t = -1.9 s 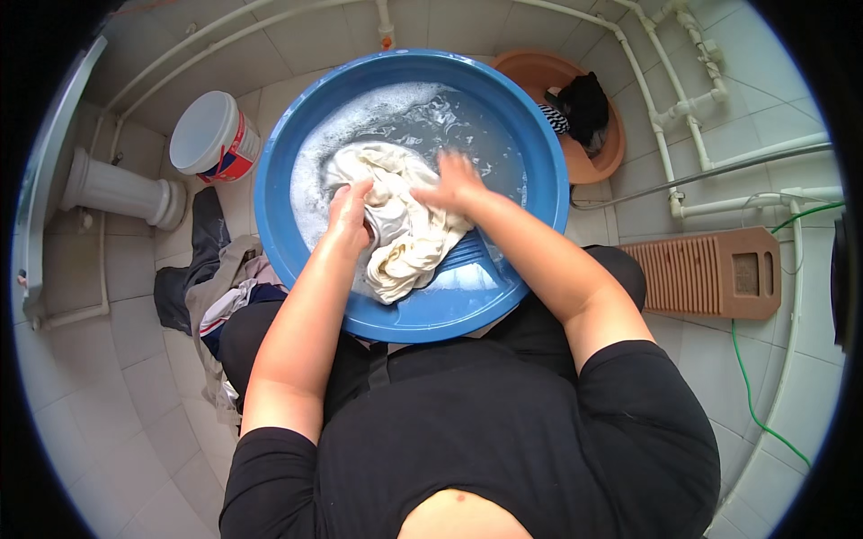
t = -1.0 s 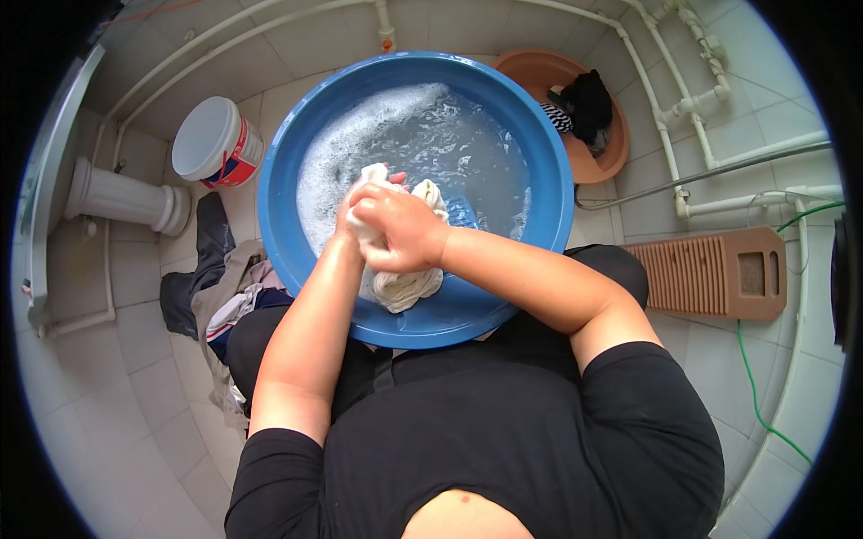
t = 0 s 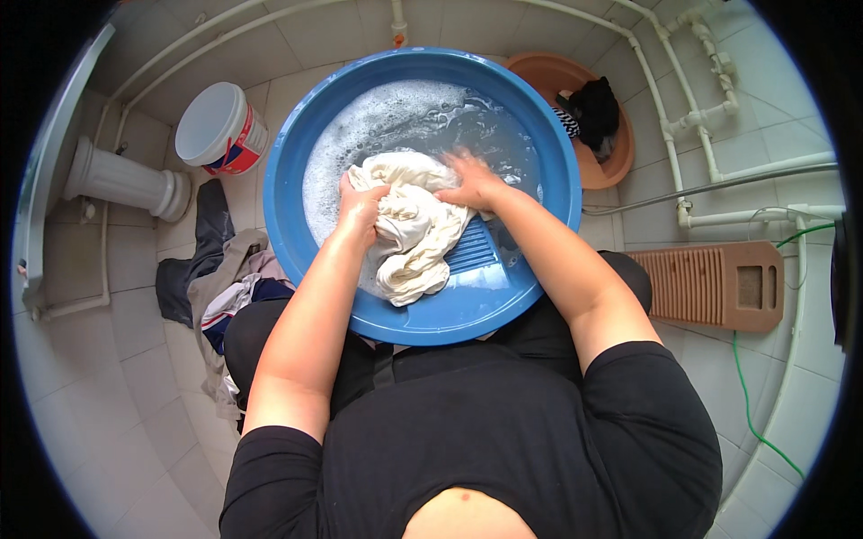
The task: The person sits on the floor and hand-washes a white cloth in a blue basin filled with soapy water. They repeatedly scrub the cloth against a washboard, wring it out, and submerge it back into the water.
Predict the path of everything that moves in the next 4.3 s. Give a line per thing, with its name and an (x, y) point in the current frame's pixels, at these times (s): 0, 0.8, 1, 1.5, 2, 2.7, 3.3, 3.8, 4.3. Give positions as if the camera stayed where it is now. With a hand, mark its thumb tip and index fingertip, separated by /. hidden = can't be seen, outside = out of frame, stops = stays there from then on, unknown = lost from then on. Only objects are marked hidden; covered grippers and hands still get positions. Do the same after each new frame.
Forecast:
white cloth: (411, 222) (416, 256) (414, 262) (420, 223) (416, 265) (427, 222) (414, 264) (417, 267) (423, 223)
left hand: (381, 185)/(364, 171) (398, 172)/(412, 176) (390, 170)/(415, 176) (375, 177)/(386, 177) (382, 164)/(406, 166) (388, 169)/(415, 172) (371, 165)/(410, 165) (385, 186)/(405, 181) (381, 178)/(397, 174)
right hand: (437, 196)/(449, 156) (389, 192)/(401, 193) (366, 238)/(378, 233) (451, 176)/(459, 164) (373, 244)/(379, 228) (451, 143)/(468, 147) (362, 240)/(372, 226) (370, 244)/(376, 240) (450, 174)/(466, 156)

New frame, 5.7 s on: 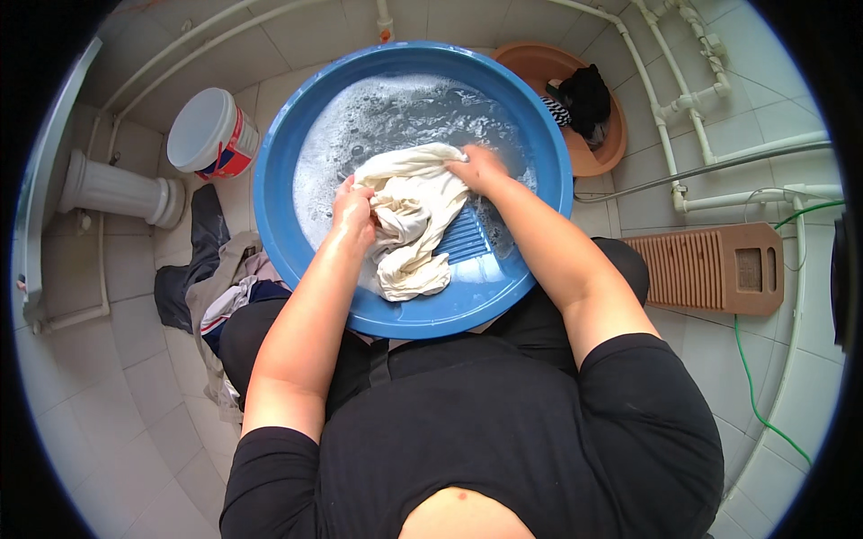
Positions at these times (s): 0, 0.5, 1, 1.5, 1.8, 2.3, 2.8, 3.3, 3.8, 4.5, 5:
white cloth: (414, 213) (410, 260) (413, 246) (415, 222) (424, 220) (413, 219) (414, 219) (455, 213) (424, 209) (417, 204) (424, 211)
left hand: (373, 188)/(358, 173) (376, 164)/(400, 167) (380, 162)/(407, 164) (377, 224)/(367, 191) (361, 183)/(357, 167) (384, 191)/(387, 191) (363, 163)/(374, 157) (377, 177)/(400, 178) (359, 171)/(381, 166) (334, 172)/(308, 155) (379, 177)/(394, 176)
right hand: (445, 163)/(461, 160) (367, 240)/(375, 227) (383, 182)/(390, 177) (439, 180)/(408, 166) (496, 190)/(504, 185) (399, 175)/(403, 143) (394, 173)/(396, 164) (374, 195)/(389, 201) (433, 131)/(443, 130) (450, 171)/(463, 164) (443, 163)/(454, 146)

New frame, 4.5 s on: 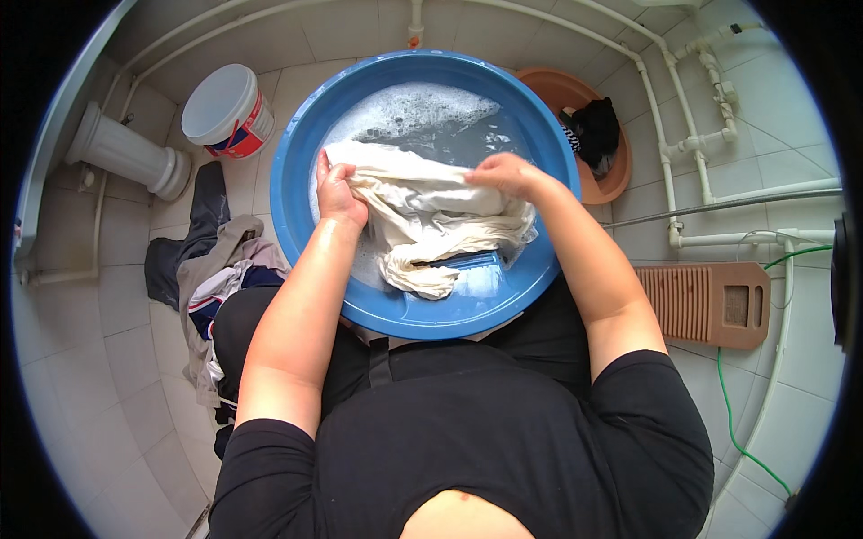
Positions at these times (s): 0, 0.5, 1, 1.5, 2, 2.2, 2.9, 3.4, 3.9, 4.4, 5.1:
white cloth: (429, 209) (433, 217) (454, 227) (433, 223) (438, 212) (426, 216) (446, 229) (461, 222) (426, 221) (451, 221) (429, 225)
left hand: (353, 166)/(328, 145) (396, 177)/(409, 179) (403, 176)/(419, 183) (406, 163)/(415, 167) (415, 195)/(404, 193) (388, 179)/(376, 175) (399, 174)/(416, 178) (390, 184)/(404, 189) (376, 176)/(385, 174) (377, 165)/(389, 170) (417, 171)/(431, 172)
right hand: (465, 182)/(476, 177) (457, 174)/(469, 158) (391, 199)/(404, 198) (448, 140)/(454, 148) (438, 156)/(454, 145) (432, 164)/(447, 162) (400, 176)/(409, 182) (376, 216)/(386, 218) (433, 157)/(449, 154) (356, 236)/(368, 224) (424, 131)/(431, 150)

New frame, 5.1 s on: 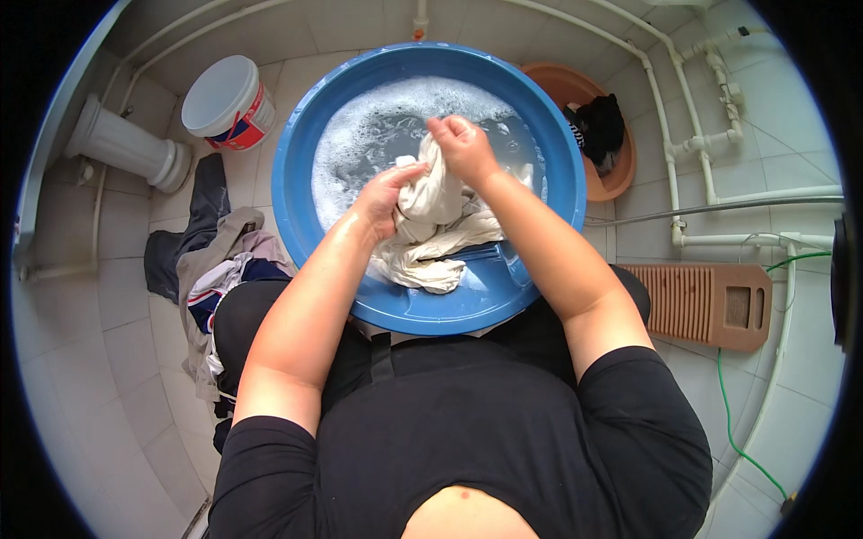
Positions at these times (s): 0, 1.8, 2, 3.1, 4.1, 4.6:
white cloth: (433, 220) (428, 226) (451, 216) (432, 234) (435, 178) (440, 186)
left hand: (422, 164)/(436, 166) (395, 161)/(418, 167) (396, 168)/(410, 178) (403, 160)/(418, 165) (409, 220)/(402, 212) (416, 228)/(409, 213)
right hand: (429, 124)/(436, 143) (407, 171)/(417, 178) (384, 217)/(399, 220) (399, 181)/(406, 178) (475, 199)/(480, 193) (487, 217)/(467, 166)

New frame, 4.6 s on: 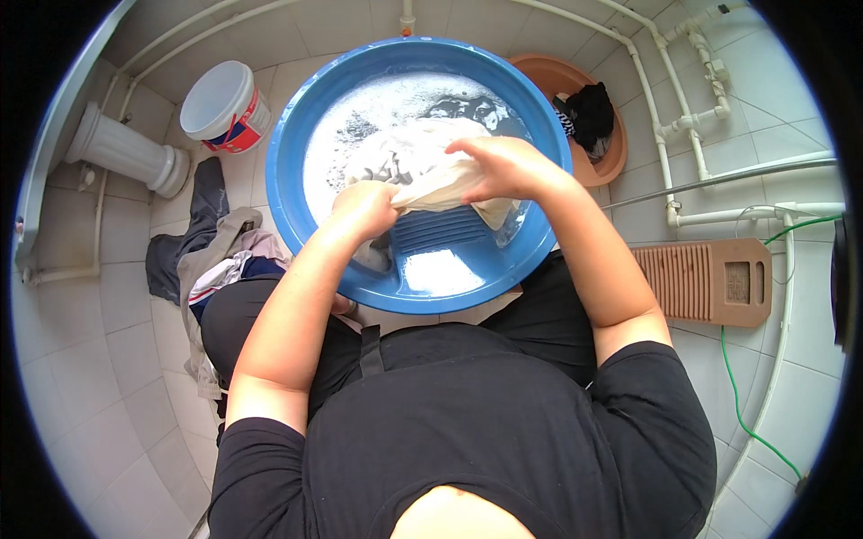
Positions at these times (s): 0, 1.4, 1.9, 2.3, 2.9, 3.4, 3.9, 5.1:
white cloth: (426, 170) (426, 188) (427, 184) (409, 199) (414, 165) (418, 158) (427, 173) (433, 160)
left hand: (404, 211)/(398, 198) (387, 157)/(385, 159) (370, 136)/(388, 133) (391, 147)/(415, 152) (374, 138)/(355, 130) (409, 179)/(397, 162) (389, 158)/(402, 145) (349, 183)/(359, 182)
right hand: (472, 196)/(450, 148) (468, 145)/(480, 148) (368, 207)/(378, 189) (386, 164)/(401, 162) (466, 115)/(475, 122) (471, 111)/(457, 118) (433, 159)/(439, 155) (509, 118)/(514, 114)

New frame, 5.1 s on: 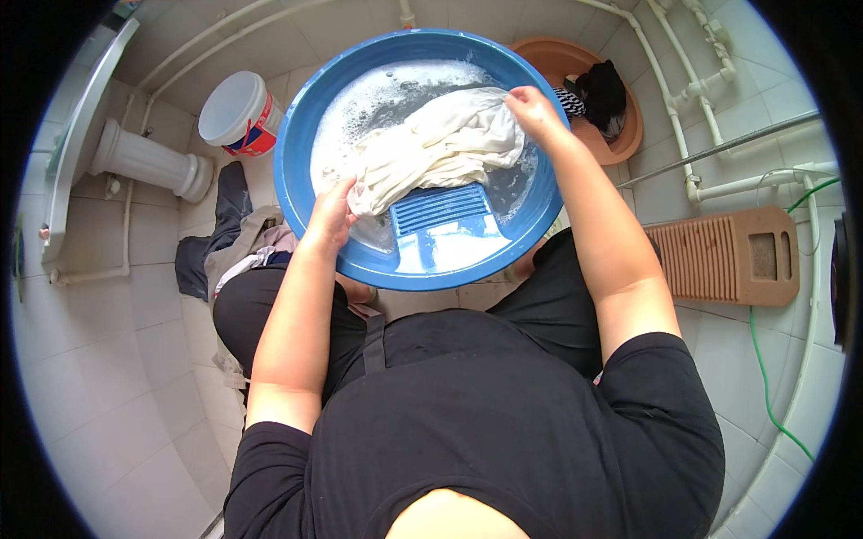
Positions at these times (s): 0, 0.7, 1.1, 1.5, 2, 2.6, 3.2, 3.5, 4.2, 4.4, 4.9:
white cloth: (431, 144) (430, 166) (424, 171) (417, 177) (416, 178) (387, 151) (413, 157) (394, 160) (389, 159) (416, 172) (420, 165)
left hand: (350, 172)/(362, 172) (420, 125)/(412, 121) (410, 103)/(430, 104) (410, 123)/(434, 126) (385, 131)/(414, 133) (320, 107)/(358, 100) (380, 126)/(408, 121) (374, 139)/(400, 143) (382, 159)/(406, 154) (409, 142)/(430, 142) (385, 134)/(399, 134)
right hand: (505, 97)/(511, 94) (449, 150)/(459, 126) (429, 117)/(435, 120) (409, 128)/(421, 137) (378, 165)/(389, 177) (432, 148)/(432, 149) (431, 128)/(429, 119) (379, 197)/(386, 178) (379, 183)/(389, 184) (439, 110)/(452, 124) (453, 136)/(463, 129)

